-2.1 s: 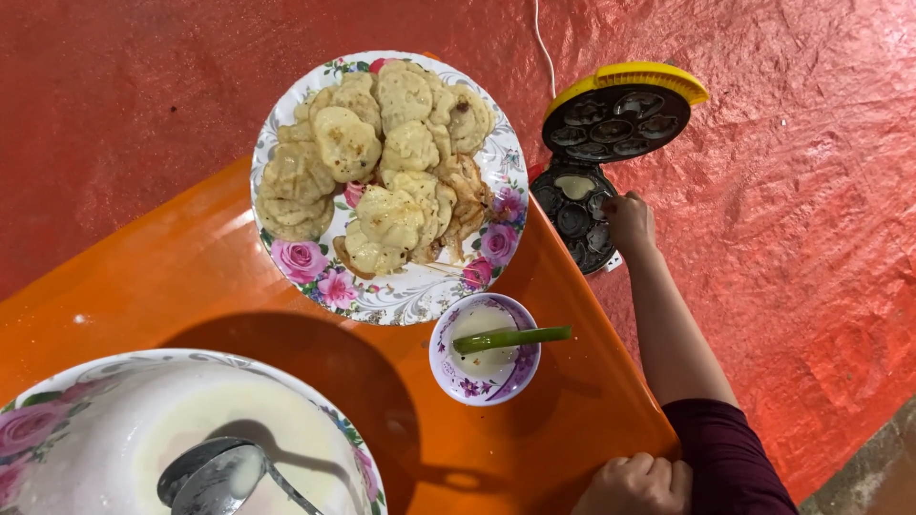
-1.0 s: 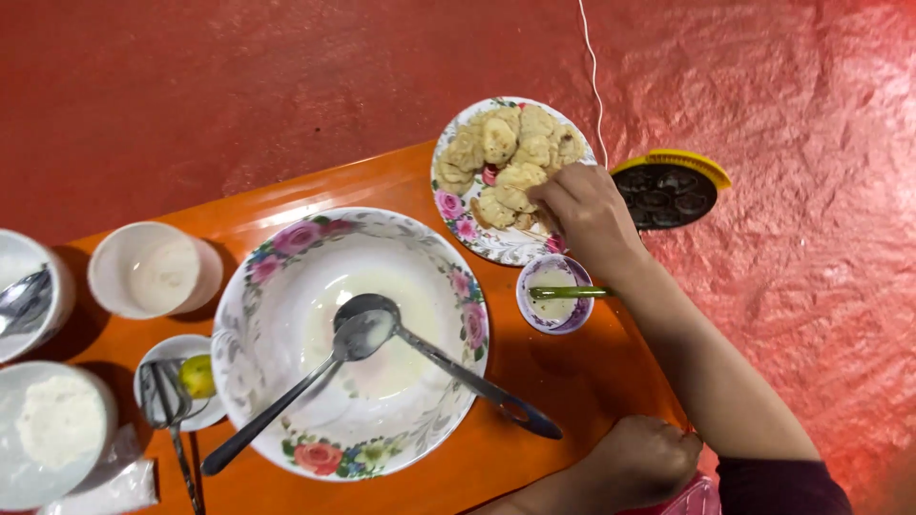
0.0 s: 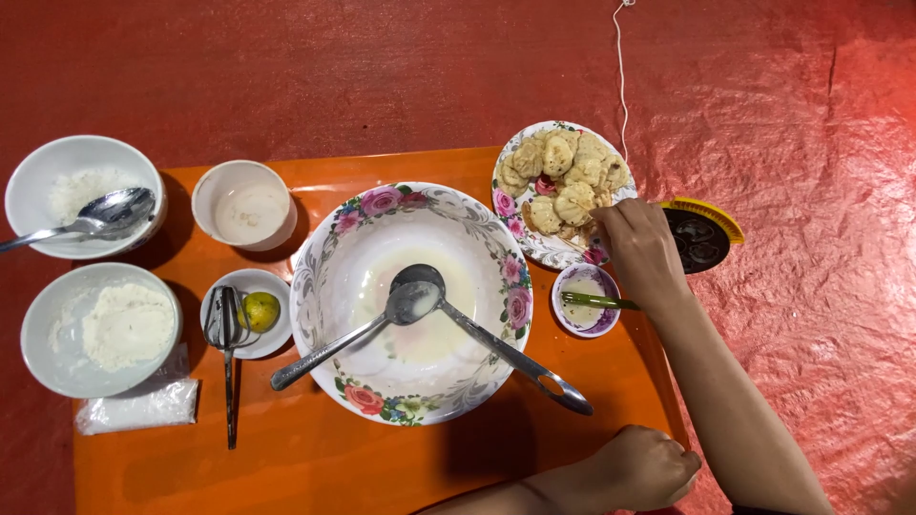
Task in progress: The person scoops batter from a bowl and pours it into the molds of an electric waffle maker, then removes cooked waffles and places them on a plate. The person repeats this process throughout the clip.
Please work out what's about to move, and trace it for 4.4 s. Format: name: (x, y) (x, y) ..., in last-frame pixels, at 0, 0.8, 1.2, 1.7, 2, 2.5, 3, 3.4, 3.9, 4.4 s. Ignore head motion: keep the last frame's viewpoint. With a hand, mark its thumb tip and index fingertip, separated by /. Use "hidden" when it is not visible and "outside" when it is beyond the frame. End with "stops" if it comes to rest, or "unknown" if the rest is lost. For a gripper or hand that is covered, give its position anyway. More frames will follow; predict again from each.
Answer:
wooden toothpick: hidden hidden hidden (663, 291) (652, 285) (647, 287) (648, 287) (650, 284) (639, 283) (639, 280)
left hand: (685, 470)/(669, 472) (691, 471)/(674, 473) (682, 463)/(679, 466) (676, 454)/(673, 464) (673, 447)/(670, 468) (672, 433)/(666, 460) (670, 439)/(670, 463) (666, 445)/(668, 466) stops
right hand: (602, 222)/(599, 220) (766, 196)/(759, 195) (726, 269)/(719, 270) (671, 295)/(665, 299) (662, 292)/(654, 290) (654, 292)/(650, 296) (659, 295)/(652, 293) (660, 295)/(651, 293) (654, 293)/(640, 287) (651, 281)/(646, 287)

